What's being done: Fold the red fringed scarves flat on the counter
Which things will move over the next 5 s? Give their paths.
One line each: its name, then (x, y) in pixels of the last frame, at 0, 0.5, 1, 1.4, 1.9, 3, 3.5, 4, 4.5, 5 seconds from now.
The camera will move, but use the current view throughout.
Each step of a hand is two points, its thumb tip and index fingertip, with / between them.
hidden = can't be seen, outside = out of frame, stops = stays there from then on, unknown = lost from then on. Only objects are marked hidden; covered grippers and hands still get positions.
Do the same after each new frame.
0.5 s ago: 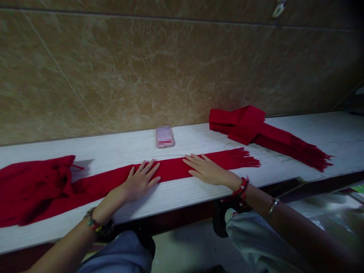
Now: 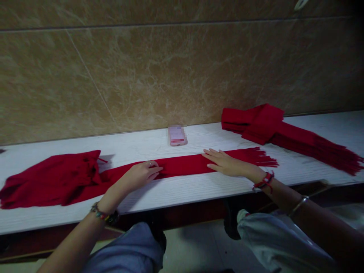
red fringed scarf: (118, 174) (120, 172) (119, 172) (118, 171) (118, 171) (132, 171) (144, 168) (145, 169) (133, 169) (119, 175)
left hand: (158, 173)/(164, 170) (153, 172)/(166, 167) (149, 173)/(164, 165) (147, 169)/(162, 164) (148, 171)/(163, 168) (171, 174)/(174, 166) (184, 172)/(187, 162) (182, 165)/(182, 155) (171, 171)/(173, 160) (164, 171)/(165, 160)
right hand: (206, 167)/(199, 156) (201, 172)/(189, 170) (205, 172)/(193, 170) (206, 170)/(194, 168) (207, 173)/(197, 173) (225, 177)/(214, 165) (203, 172)/(198, 159) (229, 157)/(227, 146) (222, 162)/(216, 151) (211, 165)/(205, 152)

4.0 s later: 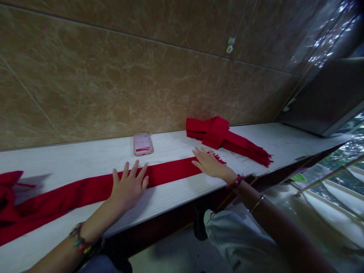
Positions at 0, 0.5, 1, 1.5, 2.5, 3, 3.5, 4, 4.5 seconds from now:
red fringed scarf: (97, 190) (79, 193) (52, 205) (61, 209) (103, 196) (113, 189) (133, 166) (132, 170) (134, 171)
left hand: (146, 179)/(146, 167) (134, 186)/(137, 174) (124, 188)/(127, 174) (129, 192)/(133, 178) (145, 173)/(144, 173) (150, 168)/(149, 170) (169, 144)/(168, 145) (197, 146)/(197, 148) (183, 168)/(184, 155)
right hand: (192, 164)/(190, 153) (186, 170)/(181, 159) (175, 174)/(170, 161) (174, 178)/(166, 168) (158, 188)/(147, 189) (157, 183)/(158, 185) (179, 159)/(170, 153) (207, 156)/(202, 156) (209, 158)/(204, 156)

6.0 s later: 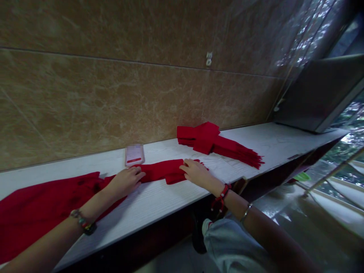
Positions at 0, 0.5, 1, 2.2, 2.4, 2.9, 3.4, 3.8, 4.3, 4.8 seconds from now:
red fringed scarf: (105, 184) (104, 190) (107, 197) (108, 198) (108, 198) (111, 198) (113, 201) (95, 206) (71, 214) (82, 212)
left hand: (137, 179)/(143, 176) (135, 187)/(143, 187) (154, 184)/(163, 176) (153, 186)/(163, 179) (154, 189)/(164, 180) (175, 183)/(174, 170) (116, 186)/(116, 173) (65, 206)/(65, 187) outside (59, 203)/(75, 195)
right hand: (184, 173)/(181, 172) (189, 173)/(185, 175) (186, 172)/(183, 172) (193, 176)/(184, 173) (191, 177)/(183, 173) (179, 175)/(177, 164) (185, 168)/(182, 160) (162, 185)/(156, 173) (164, 188)/(159, 174) (147, 187)/(142, 185)

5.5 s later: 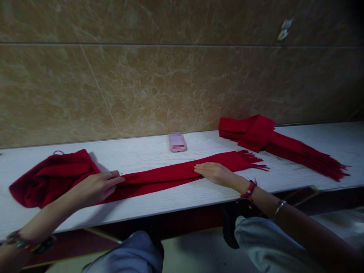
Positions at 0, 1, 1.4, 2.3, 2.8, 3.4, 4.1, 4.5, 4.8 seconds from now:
red fringed scarf: (142, 183) (135, 183) (138, 182) (143, 184) (134, 188) (123, 191) (128, 188) stops
left hand: (114, 183)/(123, 180) (185, 181)/(184, 169) (183, 181)/(185, 169) (109, 180)/(118, 170) (63, 176)/(54, 164) (8, 174)/(14, 155) (47, 197)/(63, 192) (44, 200)/(61, 195) (48, 205)/(64, 201)
right hand: (203, 174)/(193, 172) (205, 181)/(197, 166) (203, 189)/(194, 171) (166, 187)/(159, 172) (149, 197)/(140, 188) (150, 197)/(140, 188) (159, 187)/(146, 190) (160, 188)/(148, 190) (163, 189)/(149, 193)

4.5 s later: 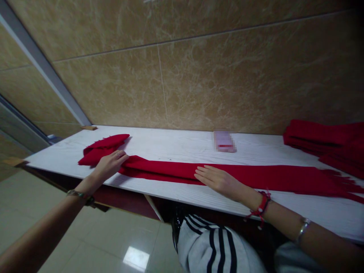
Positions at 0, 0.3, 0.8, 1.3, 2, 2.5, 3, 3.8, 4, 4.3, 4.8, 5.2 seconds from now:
red fringed scarf: (176, 171) (176, 171) (185, 173) (178, 168) (168, 167) (171, 169) (174, 169) (171, 169) (164, 168) (174, 170) (181, 168) (184, 167)
left hand: (122, 162)/(129, 162) (122, 167)/(130, 167) (178, 173)/(186, 165) (196, 176)/(203, 169) (204, 184)/(221, 184) (215, 182)/(221, 173) (220, 182)/(225, 172) (217, 179)/(222, 170) (206, 167)/(211, 157) (199, 164)/(199, 163) (207, 163)/(206, 163) (210, 161)/(209, 161)
right hand: (207, 181)/(195, 179) (210, 183)/(196, 182) (209, 184)/(197, 181) (226, 185)/(213, 182) (259, 185)/(242, 180) (270, 184)/(249, 178) (262, 194)/(253, 174) (251, 191)/(244, 171) (233, 185)/(228, 171) (222, 185)/(218, 183) (221, 182)/(221, 184) (222, 178)/(215, 175)

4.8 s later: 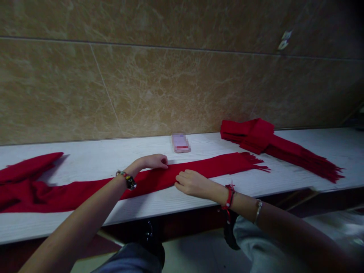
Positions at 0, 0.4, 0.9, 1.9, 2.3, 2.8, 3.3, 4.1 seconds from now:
red fringed scarf: (139, 182) (141, 180) (171, 159) (166, 166) (166, 168) (164, 170) (163, 172) (154, 173)
left hand: (166, 169)/(166, 169) (168, 167)/(169, 167) (209, 130)/(211, 129) (236, 150)/(238, 144) (209, 168)/(212, 163) (200, 167)/(207, 165) (203, 173)/(210, 169) (205, 174)/(205, 165)
right hand: (179, 185)/(180, 187) (179, 181)/(174, 179) (229, 144)/(218, 139) (254, 162)/(244, 156) (249, 158)/(242, 157) (253, 159)/(245, 157) (252, 164)/(243, 161) (224, 162)/(220, 153)

